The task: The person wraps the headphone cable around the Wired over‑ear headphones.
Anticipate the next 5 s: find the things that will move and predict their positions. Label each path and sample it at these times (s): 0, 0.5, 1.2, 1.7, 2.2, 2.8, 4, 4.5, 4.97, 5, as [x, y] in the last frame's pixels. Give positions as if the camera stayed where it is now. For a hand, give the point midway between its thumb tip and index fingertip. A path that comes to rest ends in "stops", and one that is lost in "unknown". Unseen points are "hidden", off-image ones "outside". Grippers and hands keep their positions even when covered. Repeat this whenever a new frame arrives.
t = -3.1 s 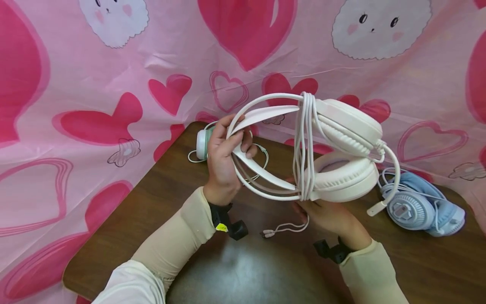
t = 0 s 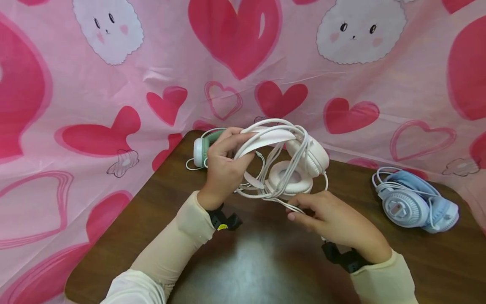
white over-ear headphones: [287, 162] [287, 184] [291, 210] [292, 213] [291, 215] [288, 209] [286, 214] [298, 214] [306, 208] [306, 208]
left hand: [256, 142] [273, 157] [282, 172] [281, 174] [275, 170] [272, 166] [258, 171] [242, 175] [227, 169] [226, 169]
right hand: [290, 219] [302, 219] [316, 211] [319, 201] [321, 198] [312, 182] [312, 185] [326, 190] [339, 186] [340, 186]

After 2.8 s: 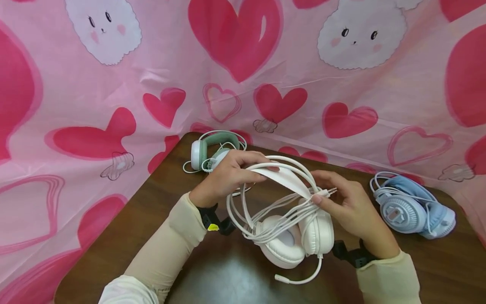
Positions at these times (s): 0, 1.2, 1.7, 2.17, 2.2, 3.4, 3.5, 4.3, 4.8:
white over-ear headphones: [289, 216] [287, 220] [298, 221] [306, 214] [306, 214] [321, 204] [321, 202] [323, 195] [324, 188]
left hand: [273, 172] [259, 177] [241, 180] [225, 173] [224, 173] [196, 148] [195, 146] [198, 143] [202, 145]
right hand: [313, 188] [312, 191] [326, 196] [339, 192] [340, 191] [359, 187] [359, 186] [359, 184] [357, 182]

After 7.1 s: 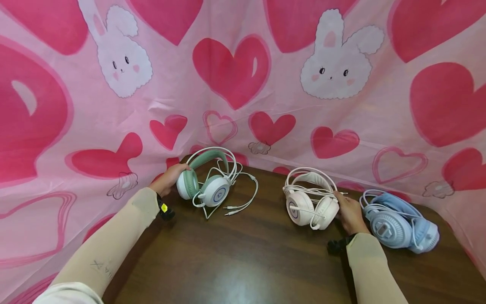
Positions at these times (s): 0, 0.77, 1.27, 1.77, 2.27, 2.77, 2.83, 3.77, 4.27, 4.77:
white over-ear headphones: [311, 200] [302, 199] [298, 198] [300, 199] [304, 204] stops
green and white over-ear headphones: [207, 179] [208, 183] [209, 183] [212, 183] [219, 187] [229, 188] [231, 187] [255, 185] [267, 180] [275, 176]
left hand: [188, 171] [187, 175] [188, 173] [190, 173] [197, 173] [207, 172] [208, 172] [232, 170] [243, 166] [249, 163]
right hand: [335, 195] [334, 195] [332, 195] [337, 196] [343, 199] [346, 188] [346, 187] [323, 176] [315, 174] [312, 170]

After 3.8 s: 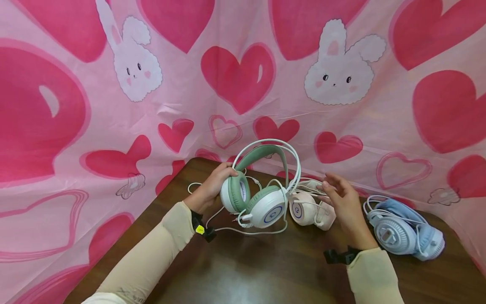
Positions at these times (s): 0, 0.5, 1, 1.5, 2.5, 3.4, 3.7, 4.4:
green and white over-ear headphones: [260, 187] [271, 182] [279, 179] [286, 176] [287, 179] [289, 196] [283, 209] [272, 218]
left hand: [237, 172] [247, 168] [254, 165] [260, 163] [261, 166] [257, 167] [257, 169] [258, 181]
right hand: [327, 179] [318, 177] [315, 173] [310, 174] [312, 173] [312, 184] [306, 196] [290, 206]

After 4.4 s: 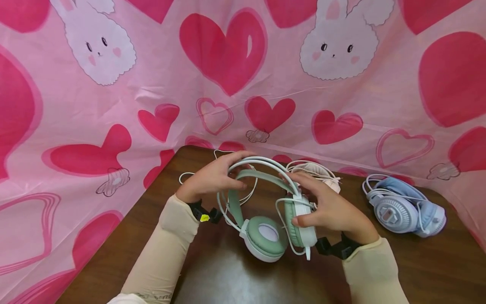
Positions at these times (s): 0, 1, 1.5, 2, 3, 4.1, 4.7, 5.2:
green and white over-ear headphones: [270, 211] [263, 205] [256, 200] [256, 199] [257, 207] [268, 214] [288, 222] [297, 226]
left hand: [252, 171] [248, 159] [237, 153] [235, 151] [244, 160] [244, 158] [252, 160] [253, 159]
right hand: [289, 197] [285, 192] [290, 185] [296, 189] [311, 184] [310, 186] [318, 186] [320, 181]

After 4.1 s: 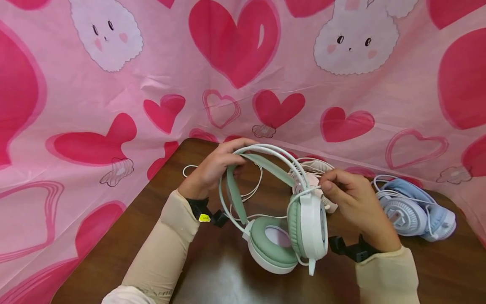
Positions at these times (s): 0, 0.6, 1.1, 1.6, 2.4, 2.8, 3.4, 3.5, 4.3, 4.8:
green and white over-ear headphones: [277, 213] [298, 222] [308, 226] [318, 215] [319, 180] [314, 168] [299, 149] [297, 149] [276, 138] [270, 137]
left hand: [253, 154] [263, 157] [264, 155] [266, 147] [259, 142] [254, 140] [239, 137] [238, 136] [224, 128] [220, 125]
right hand: [321, 186] [331, 186] [333, 181] [333, 174] [303, 174] [296, 174] [282, 180] [281, 181] [270, 196] [270, 201]

